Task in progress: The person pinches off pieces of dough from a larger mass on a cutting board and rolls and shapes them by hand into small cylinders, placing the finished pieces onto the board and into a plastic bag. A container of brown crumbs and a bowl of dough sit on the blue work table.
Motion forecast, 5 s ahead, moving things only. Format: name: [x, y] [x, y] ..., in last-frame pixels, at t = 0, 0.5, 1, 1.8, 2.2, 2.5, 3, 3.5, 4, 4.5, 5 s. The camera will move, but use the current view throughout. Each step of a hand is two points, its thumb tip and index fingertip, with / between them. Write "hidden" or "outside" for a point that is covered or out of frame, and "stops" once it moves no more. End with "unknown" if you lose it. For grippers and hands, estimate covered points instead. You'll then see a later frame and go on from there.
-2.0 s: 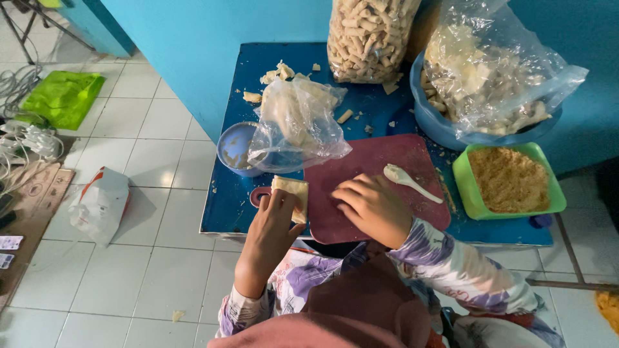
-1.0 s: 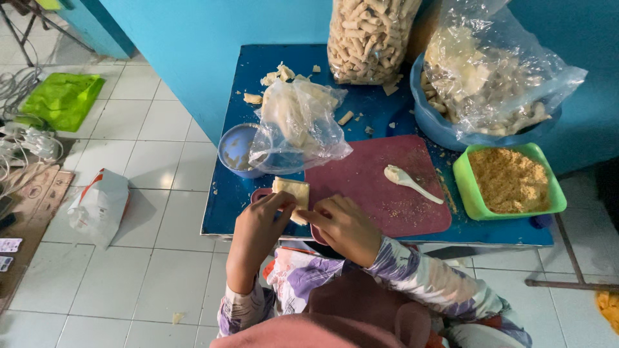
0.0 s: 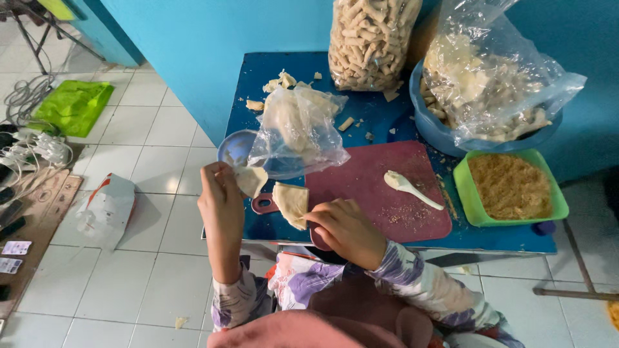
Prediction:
white plastic spoon: [409, 188] [404, 186] [383, 191] [365, 195] [390, 172] [398, 181] stops
thin dough wrapper: [251, 180] [361, 198] [363, 208] [357, 210] [366, 208] [366, 208] [366, 208] [366, 208] [360, 209] [356, 206] [362, 209]
left hand: [230, 170]/[230, 167] [361, 195]/[355, 192] [345, 214]/[343, 207] [350, 213]/[344, 208] [350, 214]/[342, 207] [350, 214]/[343, 213] [349, 207]/[345, 205] [347, 208]/[343, 201] [349, 215]/[343, 200] stops
right hand: [320, 229]/[311, 213] [408, 193]/[409, 176] [394, 206]/[374, 192] [377, 211]/[372, 203] [400, 195]/[393, 182] [409, 205]/[406, 195] [484, 193]/[485, 183] [499, 182]/[499, 183] [375, 205]/[375, 200] [364, 216]/[361, 205] [377, 209]/[380, 201]

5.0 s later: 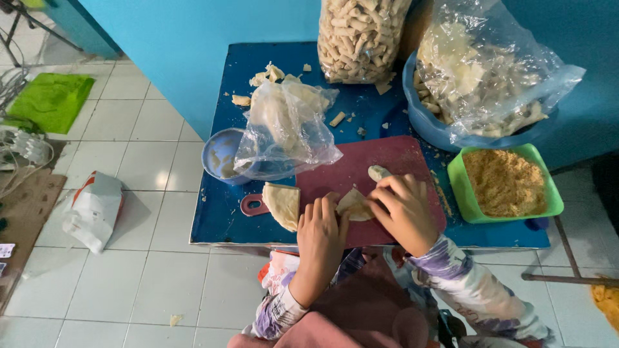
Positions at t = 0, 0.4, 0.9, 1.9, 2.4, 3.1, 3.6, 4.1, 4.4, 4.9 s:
thin dough wrapper: [354, 206] [358, 206] [354, 204] [353, 202] [354, 200] [353, 199] [353, 198] [353, 198] [352, 195] [350, 192]
left hand: [346, 214]/[336, 196] [345, 211]/[343, 202] [349, 214]/[342, 207] [349, 214]/[342, 207] [342, 221]/[346, 212] [348, 203]/[346, 200] [349, 211]/[346, 200] [344, 206]/[348, 192] [343, 208]/[347, 192] [340, 207]/[344, 182]
right hand: [370, 206]/[373, 198] [372, 209]/[377, 202] [361, 211]/[361, 198] [359, 218]/[354, 203] [360, 227]/[356, 209] [360, 206]/[359, 195] [362, 212]/[357, 199] [362, 203]/[360, 192] [362, 205]/[356, 191] [362, 200]/[354, 184]

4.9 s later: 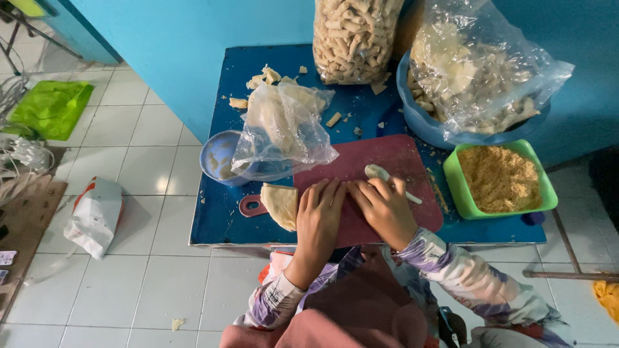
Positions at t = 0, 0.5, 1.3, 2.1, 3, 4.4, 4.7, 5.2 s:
white plastic spoon: [385, 177] [385, 177] [385, 177] [385, 177] [373, 190] [398, 163] [400, 178] [405, 180]
thin dough wrapper: [348, 191] [346, 188] [352, 127] stops
thin dough wrapper: hidden [283, 198] [284, 200] [270, 186] [355, 205] stops
left hand: [338, 206]/[342, 181] [288, 220]/[289, 208] [284, 215]/[282, 210] [256, 177]/[248, 173] [346, 219]/[346, 205] [344, 202]/[339, 199] [340, 202]/[335, 193] [337, 206]/[332, 199]
right hand: [361, 199]/[352, 183] [349, 195]/[350, 187] [321, 224]/[305, 212] [340, 211]/[332, 200] [384, 207]/[367, 190] [409, 184]/[399, 172] [412, 200]/[404, 185] [487, 171]/[469, 156]

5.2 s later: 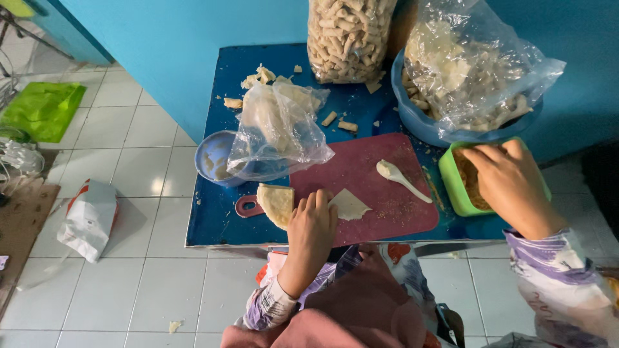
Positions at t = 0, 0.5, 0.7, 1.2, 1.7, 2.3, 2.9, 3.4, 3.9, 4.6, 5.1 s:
left hand: [333, 205]/[329, 198] [333, 207]/[329, 196] [331, 205]/[327, 196] [332, 206]/[327, 197] [343, 216]/[329, 195] [335, 210]/[332, 200] [339, 214]/[342, 205] [338, 214]/[335, 202] [338, 219]/[336, 209] [341, 206]/[336, 203] [339, 204]/[336, 197]
right hand: [480, 168]/[463, 153] [464, 181]/[464, 172] [467, 179]/[468, 173] [413, 185]/[415, 181] [348, 213]/[344, 203] [366, 207]/[369, 200] [358, 208]/[359, 199] [354, 214]/[350, 204] [356, 219]/[345, 207] [352, 205]/[351, 199] [354, 210]/[348, 198]

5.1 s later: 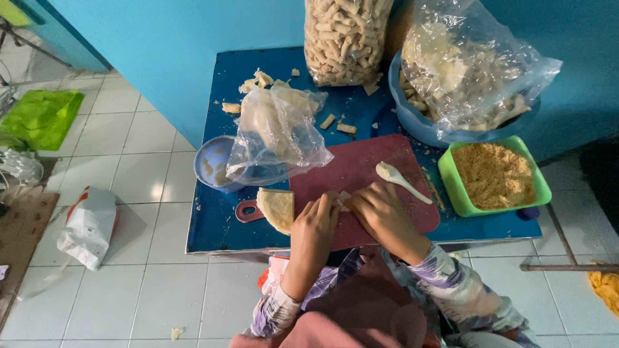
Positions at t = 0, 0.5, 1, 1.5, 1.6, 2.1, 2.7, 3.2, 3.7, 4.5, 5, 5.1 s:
thin dough wrapper: [343, 200] [344, 197] [342, 197] [337, 189] [337, 188] [359, 116] [368, 101] stops
thin dough wrapper: hidden hidden hidden hidden hidden [279, 201] [278, 202] [278, 202] [222, 210] [322, 199] [327, 197] [329, 197]
left hand: [339, 207]/[335, 200] [340, 206]/[337, 203] [334, 208]/[335, 194] [286, 217]/[292, 202] [287, 223]/[286, 210] [292, 235]/[286, 217] [281, 226]/[284, 219] [272, 215]/[272, 211] [197, 206]/[202, 204] [304, 206]/[311, 203] [331, 217]/[318, 202] [330, 216]/[314, 201]
right hand: [354, 212]/[347, 200] [354, 207]/[351, 197] [353, 205]/[347, 193] [353, 201]/[343, 184] [348, 195]/[342, 183] [334, 186]/[328, 165] [314, 218]/[306, 205] [307, 233]/[281, 224] [307, 231]/[291, 222] [335, 209]/[331, 195] stops

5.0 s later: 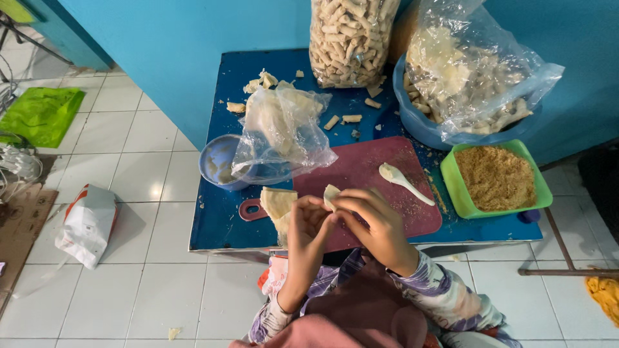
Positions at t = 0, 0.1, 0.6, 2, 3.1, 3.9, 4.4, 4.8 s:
white plastic spoon: [403, 182] [403, 182] [403, 182] [400, 181] [371, 180] [389, 179] stops
thin dough wrapper: [331, 197] [333, 197] [339, 203] [355, 199] stops
left hand: [334, 217]/[321, 203] [334, 217]/[318, 201] [339, 222]/[318, 209] [307, 209]/[304, 199] [351, 226]/[358, 207] [346, 226]/[351, 208] [341, 212]/[333, 205] [346, 208]/[336, 202]
right hand: [340, 212]/[337, 199] [341, 212]/[339, 199] [355, 217]/[354, 209] [404, 191]/[407, 171] [384, 196]/[370, 182] [405, 199]/[403, 190] [473, 187]/[477, 176] [479, 181]/[478, 178]

